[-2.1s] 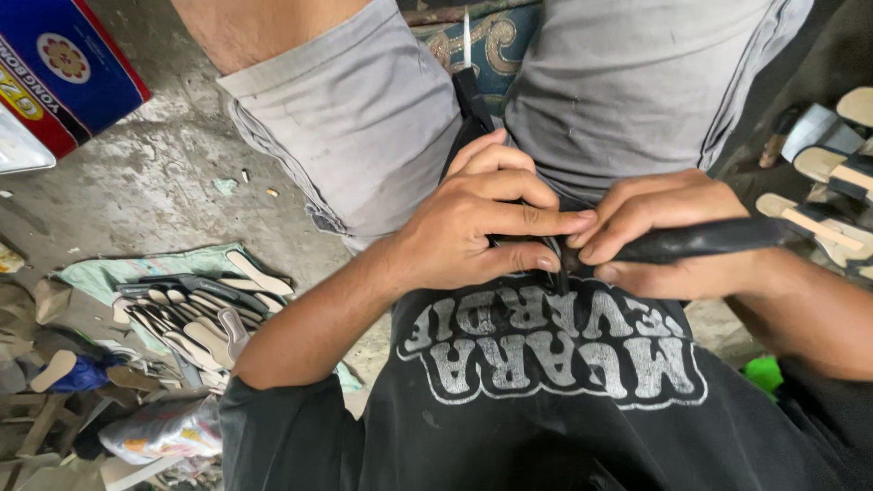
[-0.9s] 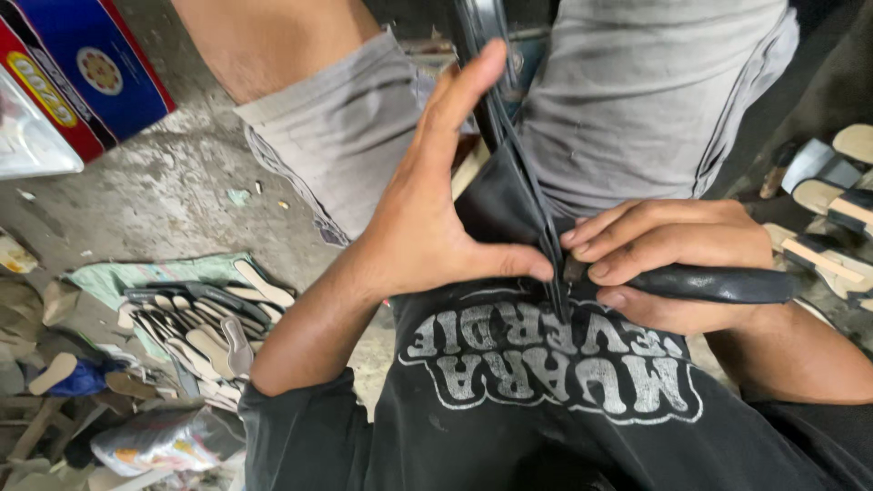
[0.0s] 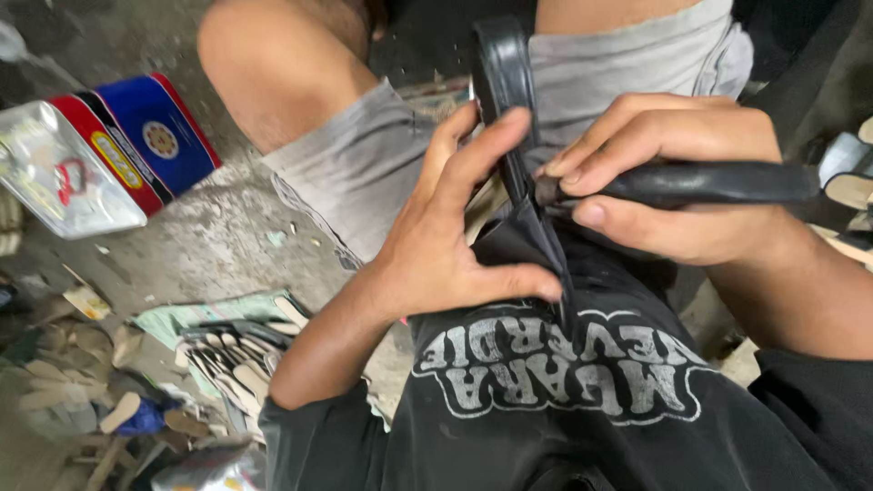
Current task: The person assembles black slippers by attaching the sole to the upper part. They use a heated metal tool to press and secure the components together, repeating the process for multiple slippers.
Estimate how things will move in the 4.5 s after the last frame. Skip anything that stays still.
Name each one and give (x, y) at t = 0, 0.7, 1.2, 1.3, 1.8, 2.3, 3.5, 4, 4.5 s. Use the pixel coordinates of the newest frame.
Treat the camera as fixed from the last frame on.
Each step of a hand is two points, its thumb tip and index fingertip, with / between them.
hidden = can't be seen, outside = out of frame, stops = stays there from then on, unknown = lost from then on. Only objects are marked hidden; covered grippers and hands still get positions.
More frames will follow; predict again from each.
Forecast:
black slipper with buckle strap: (522, 184) (539, 218) (508, 180) (506, 168) (642, 61) outside outside hidden hidden
hammer with black handle: (682, 184) (698, 247) (627, 239) (619, 224) (625, 194) stops
left hand: (546, 293)/(493, 114) (534, 271)/(491, 120) (483, 187)/(483, 90) (467, 137)/(508, 97) (470, 118)/(446, 0) (263, 22)/outside (281, 35)/(245, 4) (284, 25)/outside outside
right hand: (583, 217)/(584, 192) (595, 280)/(597, 263) (631, 238)/(582, 178) (631, 237)/(594, 185) (702, 154)/(764, 109) outside outside unknown

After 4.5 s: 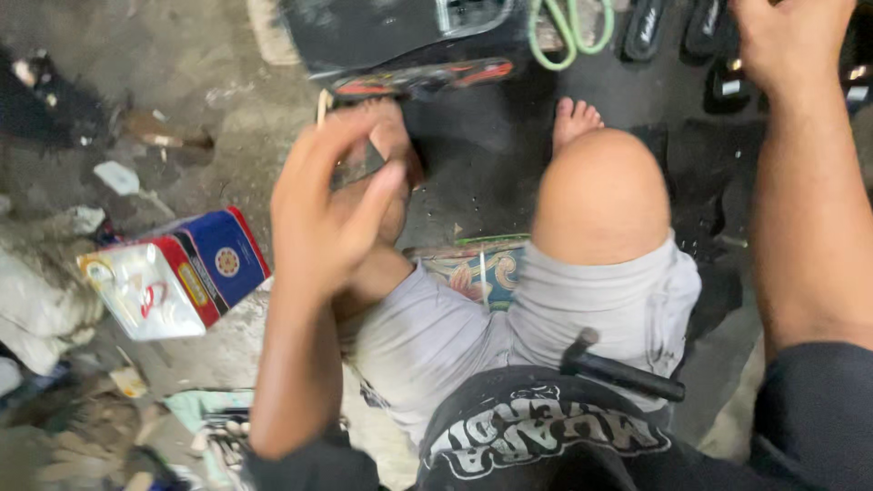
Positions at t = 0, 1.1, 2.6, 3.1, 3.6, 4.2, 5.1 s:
black rubber sole: (396, 20) (382, 69) outside outside (419, 93) (569, 256) (569, 256)
black slipper upper with tan underside: hidden (261, 287) (261, 287) (261, 287) (261, 287) (303, 248) (227, 224)
left hand: (387, 185)/(363, 140) (344, 98)/(330, 66) (380, 85)/(347, 45) (339, 63)/(308, 39) (408, 175)/(360, 95) (357, 239)/(339, 234) (326, 226)/(309, 216)
right hand: (742, 3)/(756, 3) (420, 98)/(414, 44) (460, 36)/outside (452, 12)/outside (471, 137)/(431, 106) (718, 237)/(746, 205) (349, 255)/(284, 221)

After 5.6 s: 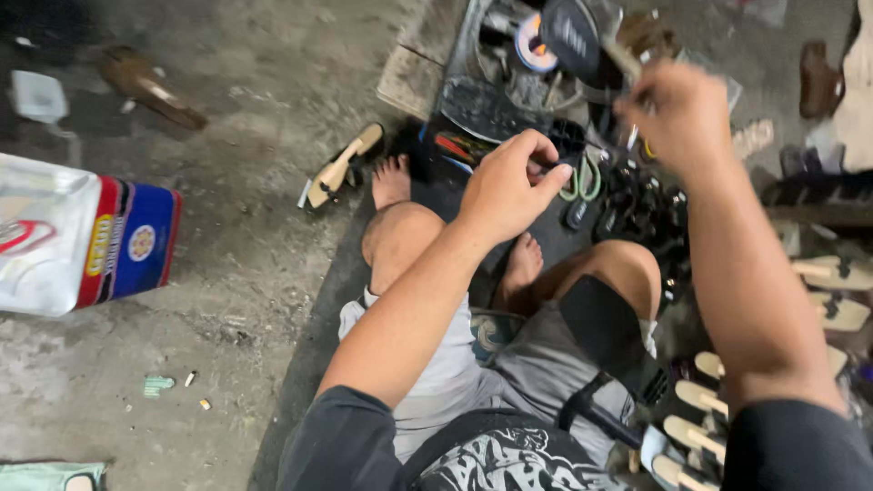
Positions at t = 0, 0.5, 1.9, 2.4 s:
black rubber sole: (614, 337) (614, 337) (614, 337) (740, 438)
black slipper upper with tan underside: (603, 61) (491, 20) (578, 401) (588, 457)
left hand: (565, 179)/(549, 166) (580, 205)/(564, 172) (532, 327)/(513, 289) (563, 408)/(556, 354)
right hand: (619, 108)/(637, 95) (491, 27)/(507, 21) (624, 388)/(617, 371) (764, 414)/(761, 417)

